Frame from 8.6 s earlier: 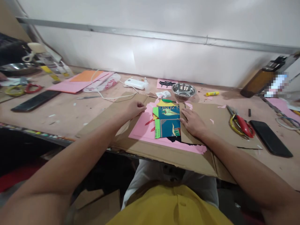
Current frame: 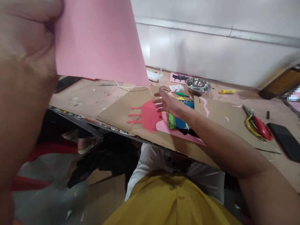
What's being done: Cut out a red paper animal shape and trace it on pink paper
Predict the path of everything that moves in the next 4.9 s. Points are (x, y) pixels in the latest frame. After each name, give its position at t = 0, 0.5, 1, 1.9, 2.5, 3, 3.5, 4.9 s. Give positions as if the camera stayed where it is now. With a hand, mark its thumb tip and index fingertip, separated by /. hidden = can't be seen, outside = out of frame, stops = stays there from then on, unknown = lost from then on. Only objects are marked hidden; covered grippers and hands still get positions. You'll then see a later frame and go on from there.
pink paper sheet: hidden (169, 47) (203, 101) (230, 113) (246, 95) (213, 99) (210, 116) (200, 119)
right hand: (159, 88)/(153, 96) (196, 70)/(190, 69) (229, 100)/(230, 98) (254, 108)/(253, 108) (272, 104)/(276, 104) (241, 106)/(238, 106) (232, 112)/(229, 112) (206, 120)/(205, 110)

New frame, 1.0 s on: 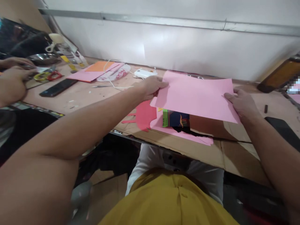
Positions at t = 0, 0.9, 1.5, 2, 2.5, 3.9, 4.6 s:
pink paper sheet: (196, 97) (225, 109) (241, 89) (209, 95) (205, 112) (196, 116) (196, 118)
left hand: (171, 89)/(173, 89) (192, 95)/(193, 102) (192, 111)/(189, 113) unknown
right hand: (224, 95)/(224, 93) (251, 102)/(249, 103) (269, 97)/(273, 97) (237, 100)/(234, 101) (228, 107)/(226, 107) (202, 117)/(201, 107) (201, 117)/(201, 106)

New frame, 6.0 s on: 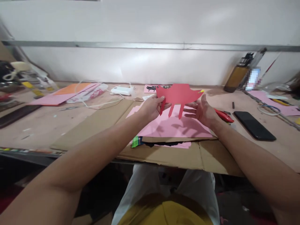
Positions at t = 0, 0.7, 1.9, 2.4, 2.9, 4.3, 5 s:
red paper animal cutout: (179, 96) (174, 113) (173, 117) (173, 117) (173, 117) (173, 117) (176, 117)
left hand: (164, 98)/(163, 96) (164, 111)/(164, 109) (158, 112)/(154, 110) (168, 122)/(171, 123) (167, 121)/(170, 123) (170, 126)/(174, 125) (171, 126)/(173, 122)
right hand: (199, 96)/(186, 99) (186, 113)/(187, 106) (184, 111)/(184, 107) (180, 119)/(178, 121) (181, 119)/(178, 121) (181, 119)/(182, 123) unknown

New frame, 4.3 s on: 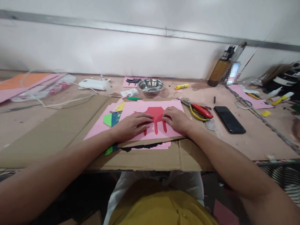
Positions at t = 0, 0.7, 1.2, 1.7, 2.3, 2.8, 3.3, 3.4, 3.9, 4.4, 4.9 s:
red-handled scissors: (200, 109) (200, 109) (200, 109) (200, 109) (197, 103) stops
short dark pencil stub: (214, 99) (214, 99) (214, 99) (214, 99) (214, 99) (214, 99) (214, 99) (213, 97) (209, 88) (164, 99) (167, 107)

